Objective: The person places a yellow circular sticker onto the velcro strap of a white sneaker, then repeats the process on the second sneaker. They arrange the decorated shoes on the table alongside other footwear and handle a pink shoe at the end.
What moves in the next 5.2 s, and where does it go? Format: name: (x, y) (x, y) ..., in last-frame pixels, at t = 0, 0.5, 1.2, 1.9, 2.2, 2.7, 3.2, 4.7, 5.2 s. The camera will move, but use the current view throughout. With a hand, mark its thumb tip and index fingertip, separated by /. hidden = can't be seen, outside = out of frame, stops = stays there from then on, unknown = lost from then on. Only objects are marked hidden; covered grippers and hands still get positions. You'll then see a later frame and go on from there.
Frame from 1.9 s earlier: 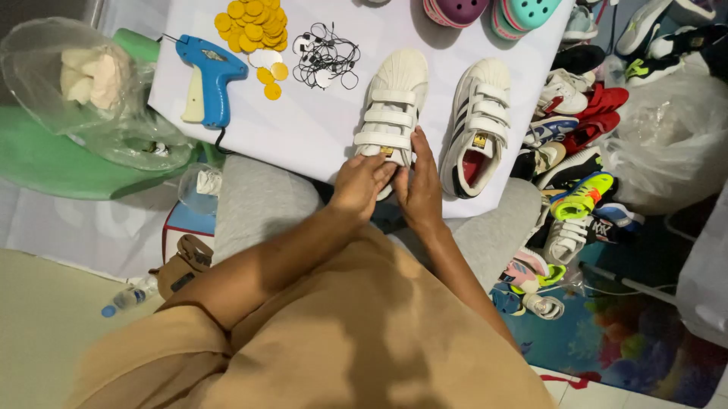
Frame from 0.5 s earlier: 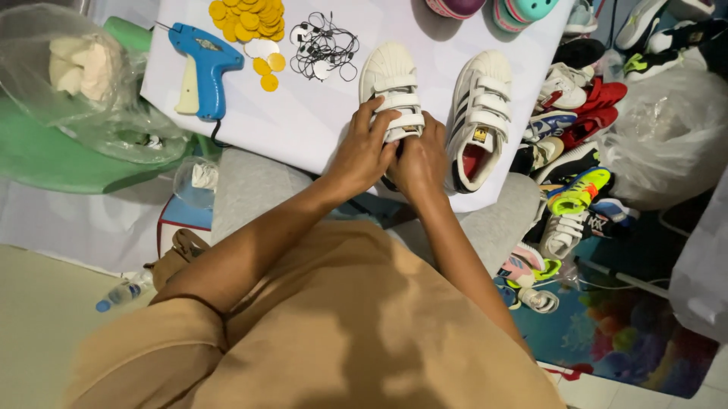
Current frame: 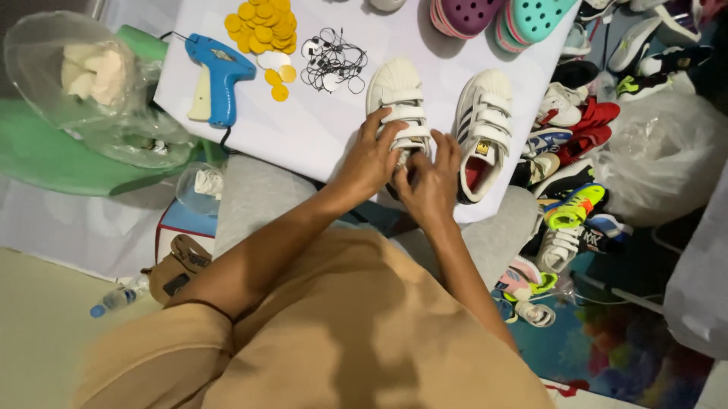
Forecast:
crumpled paper stuffing wad: (404, 158) (415, 169) (427, 176) (414, 172) (413, 164) (405, 159) stops
left hand: (396, 150)/(404, 124) (397, 157)/(407, 128) (406, 193)/(417, 160) (391, 185)/(397, 159) (389, 186)/(394, 170) (387, 194)/(397, 163) (385, 198)/(399, 162) (385, 204)/(397, 168) (389, 207)/(394, 171)
right hand: (400, 171)/(412, 166) (428, 177)/(439, 184) (462, 170)/(461, 164) (401, 179)/(426, 161) (410, 191)/(410, 177) (389, 208)/(400, 174) (455, 186)/(459, 178) (439, 198)/(470, 167) (406, 219)/(414, 189)

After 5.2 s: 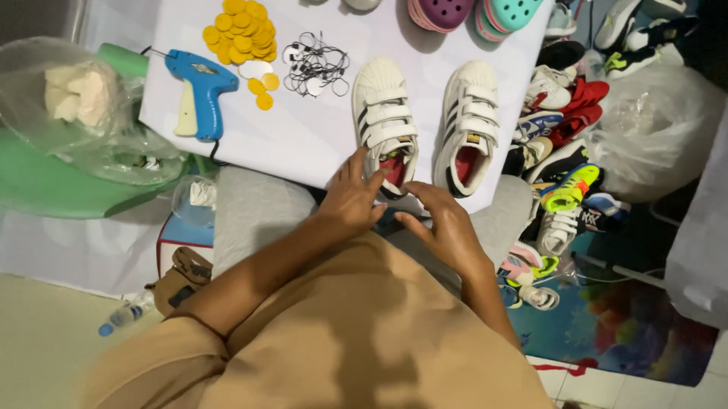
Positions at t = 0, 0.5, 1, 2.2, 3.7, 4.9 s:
round yellow tag with black string: hidden hidden hidden hidden (393, 157) (360, 119)
left hand: (383, 206)/(385, 169) (382, 215)/(383, 173) (371, 180)/(368, 186) (299, 94)/(306, 94) (385, 164)/(395, 157) (369, 128)/(379, 112)
right hand: (400, 217)/(406, 186) (376, 194)/(386, 155) (392, 206)/(387, 176) (379, 190)/(379, 164) (398, 167)/(389, 165) (406, 128)/(406, 120)

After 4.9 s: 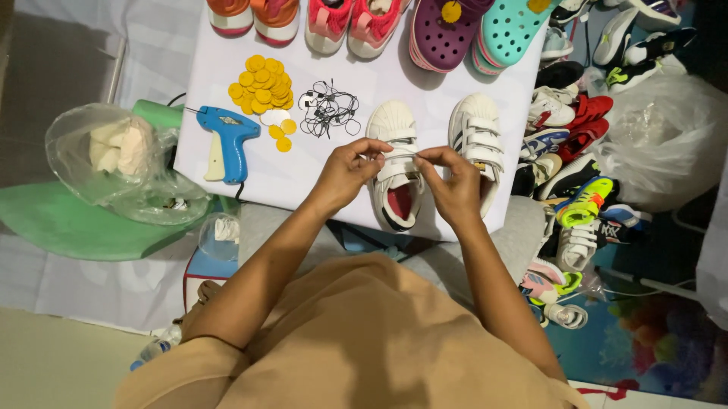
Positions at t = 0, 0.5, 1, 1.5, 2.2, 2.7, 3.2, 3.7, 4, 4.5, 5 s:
left hand: (383, 165)/(390, 149) (384, 175)/(389, 160) (397, 179)/(395, 164) (397, 177)/(397, 156) (398, 175)/(398, 165) (390, 188)/(392, 155) (390, 188)/(394, 160) (388, 191)/(395, 155) (389, 190)/(394, 153) (387, 183)/(388, 153) (392, 184)/(394, 159)
right hand: (417, 162)/(417, 155) (407, 160)/(407, 154) (412, 164)/(411, 164) (414, 178)/(412, 166) (413, 190)/(411, 157) (405, 184)/(405, 167) (406, 187)/(404, 163) (394, 182)/(401, 160) (393, 178)/(398, 161) (399, 174)/(400, 162) (402, 171)/(402, 160)

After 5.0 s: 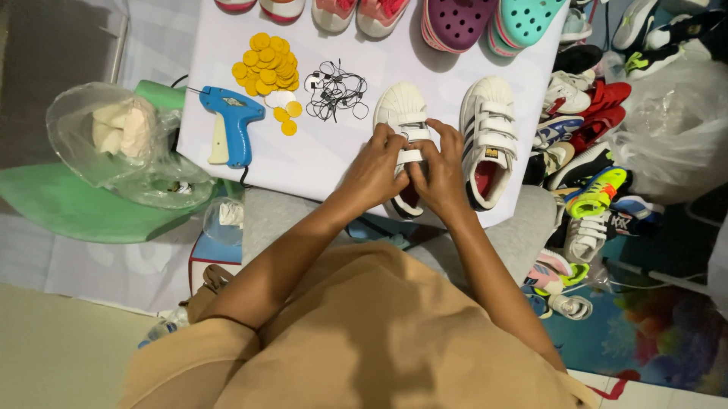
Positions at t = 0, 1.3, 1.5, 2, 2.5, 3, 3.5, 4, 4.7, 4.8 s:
round yellow tag with black string: hidden (388, 149) (390, 143) (389, 142) (389, 140) (388, 139) (414, 158) stops
left hand: (401, 174)/(404, 148) (395, 167)/(402, 142) (393, 154)/(403, 139) (419, 185)/(429, 180) (395, 158)/(403, 142) (400, 147)/(403, 136) (403, 175)/(411, 168) (407, 163)/(412, 155) (412, 166)/(413, 154) (412, 167)/(415, 151)
right hand: (412, 160)/(412, 149) (420, 173)/(428, 171) (430, 179)/(436, 180) (423, 189)/(430, 187) (419, 193)/(422, 190) (420, 192)/(423, 188) (421, 192)/(426, 187) (416, 198)/(421, 193) (418, 192)/(422, 186) (419, 188)/(425, 184)

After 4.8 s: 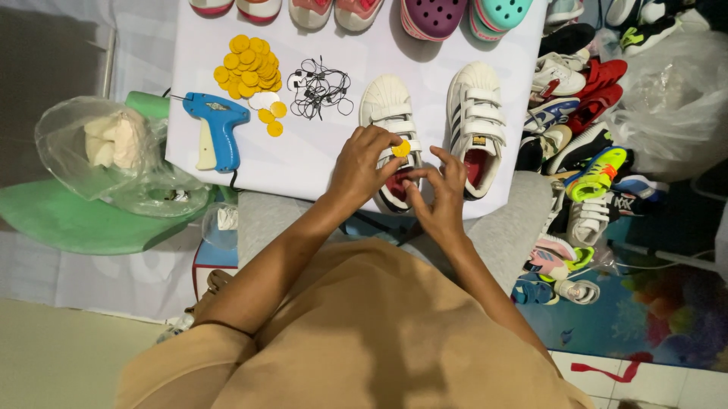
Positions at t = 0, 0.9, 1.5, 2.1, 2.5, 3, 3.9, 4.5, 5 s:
left hand: (399, 161)/(399, 145) (385, 162)/(390, 139) (388, 154)/(392, 142) (388, 154)/(393, 141) (387, 153)/(392, 142) (392, 152)/(397, 143) (387, 154)/(394, 148) (381, 153)/(389, 141) (383, 181)/(381, 171)
right hand: (405, 182)/(411, 177) (404, 170)/(407, 149) (398, 173)/(401, 168) (393, 171)/(397, 168) (396, 187)/(400, 185) (398, 203)/(401, 203) (398, 177)/(407, 178) (401, 185)/(409, 177) (401, 162)/(400, 147)

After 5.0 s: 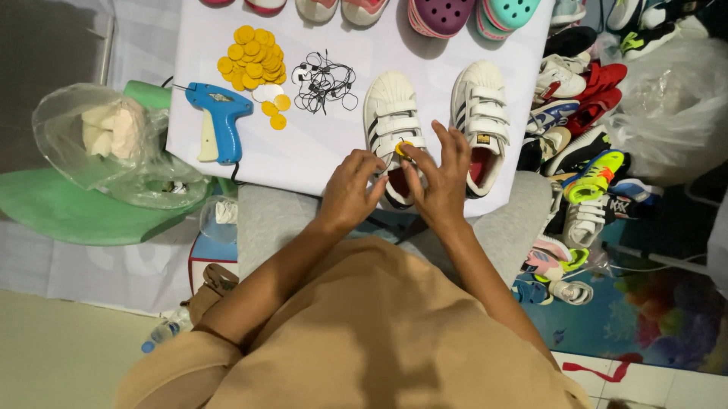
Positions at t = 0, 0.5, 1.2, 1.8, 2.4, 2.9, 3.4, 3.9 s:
round yellow tag with black string: (404, 149) (408, 143) (411, 132) (405, 136) (405, 135) (400, 141) (406, 140) (408, 135)
left hand: (385, 179)/(383, 170) (380, 182)/(375, 180) (400, 192)/(399, 173) (399, 194)/(399, 177) (384, 156)/(385, 136) (389, 153)/(391, 139) (395, 154)/(410, 137) (402, 139)/(405, 138)
right hand: (403, 160)/(402, 145) (414, 154)/(408, 146) (412, 156)/(410, 136) (407, 151)/(408, 137) (408, 158)/(417, 146) (406, 162)/(413, 164) (396, 179)/(405, 179) (403, 177)/(410, 171)

